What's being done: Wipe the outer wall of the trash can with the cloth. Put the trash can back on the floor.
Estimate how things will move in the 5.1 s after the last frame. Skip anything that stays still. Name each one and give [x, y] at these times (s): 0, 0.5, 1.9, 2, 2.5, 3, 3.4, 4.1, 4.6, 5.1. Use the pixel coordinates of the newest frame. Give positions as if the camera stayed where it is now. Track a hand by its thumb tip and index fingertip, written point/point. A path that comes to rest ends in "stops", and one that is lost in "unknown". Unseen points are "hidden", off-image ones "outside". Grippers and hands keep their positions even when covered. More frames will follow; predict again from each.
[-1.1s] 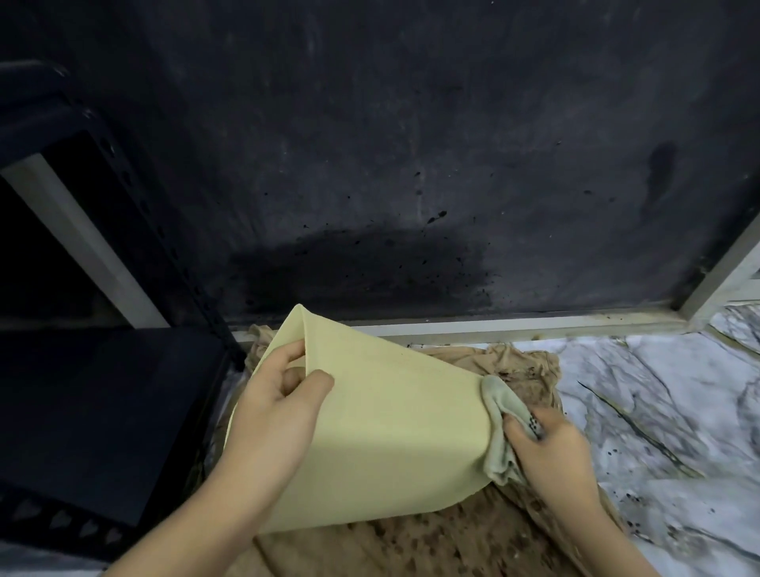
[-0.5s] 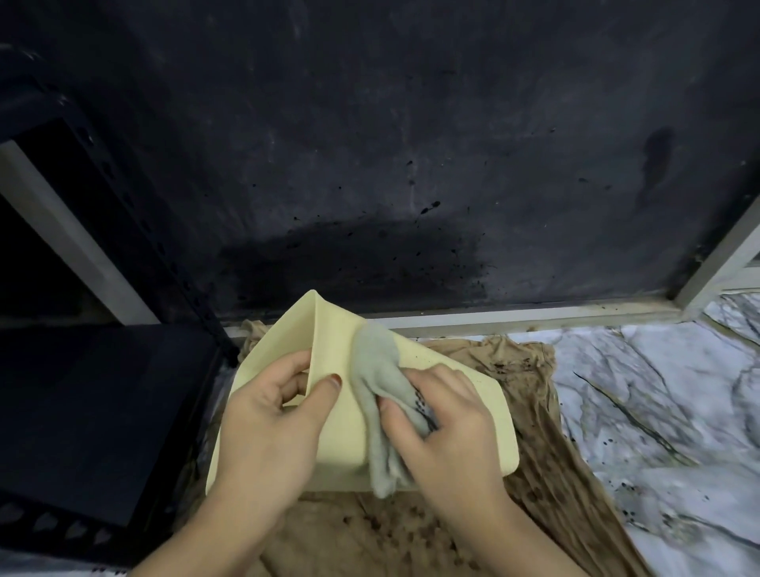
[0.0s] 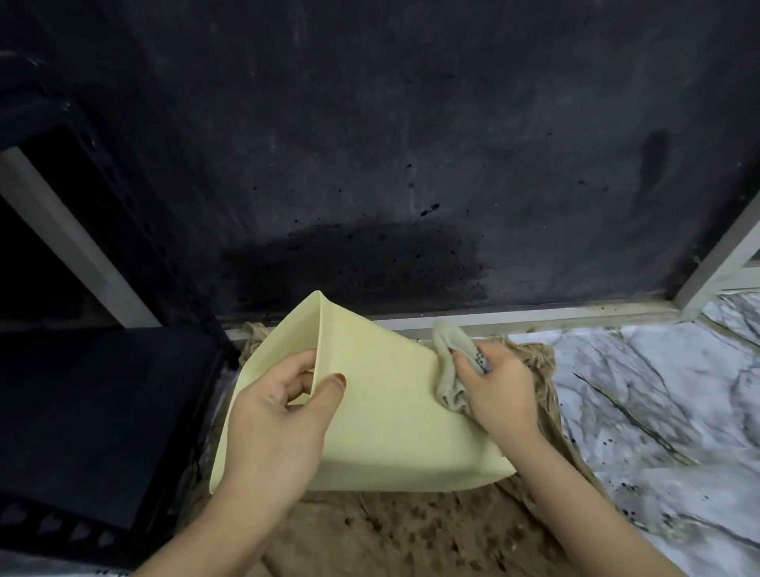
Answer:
pale yellow plastic trash can: [362, 404] [369, 399] [409, 409] [415, 411] [445, 423] [448, 430] [448, 455] [389, 387] [386, 394] [386, 378]
light green cleaning cloth: [456, 369] [493, 427] [482, 388] [463, 351] [482, 316] [543, 383] [579, 480] [473, 408] [461, 422] [510, 443]
left hand: [344, 370]/[362, 352] [351, 365]/[360, 359] [404, 364]/[397, 359] [405, 362]/[404, 360] [423, 378]/[426, 369] [412, 376]/[362, 349] [399, 476]/[364, 492] [319, 422]/[313, 403] [320, 432]/[308, 423] [318, 419]/[299, 393]
right hand: [457, 351]/[469, 375] [492, 425]/[490, 415] [488, 386]/[480, 369] [473, 345]/[469, 345] [458, 282]/[487, 300] [511, 340]/[523, 365] [546, 446]/[568, 449] [464, 397]/[472, 382] [452, 412]/[461, 415] [486, 407]/[500, 405]

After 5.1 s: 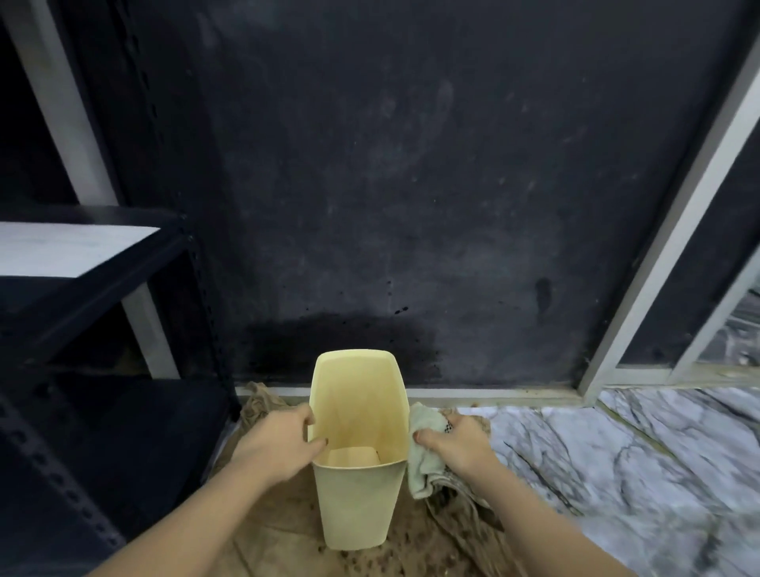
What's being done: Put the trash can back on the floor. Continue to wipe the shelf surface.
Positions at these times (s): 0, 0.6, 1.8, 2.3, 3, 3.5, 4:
light green cleaning cloth: [427, 452] [459, 565] [405, 62] outside outside outside outside
left hand: [328, 434]/[315, 421] [316, 562]/[306, 487] [320, 4]/[306, 63] outside outside outside outside
right hand: [417, 432]/[424, 431] [432, 528]/[467, 525] [404, 36]/[406, 66] outside outside outside outside

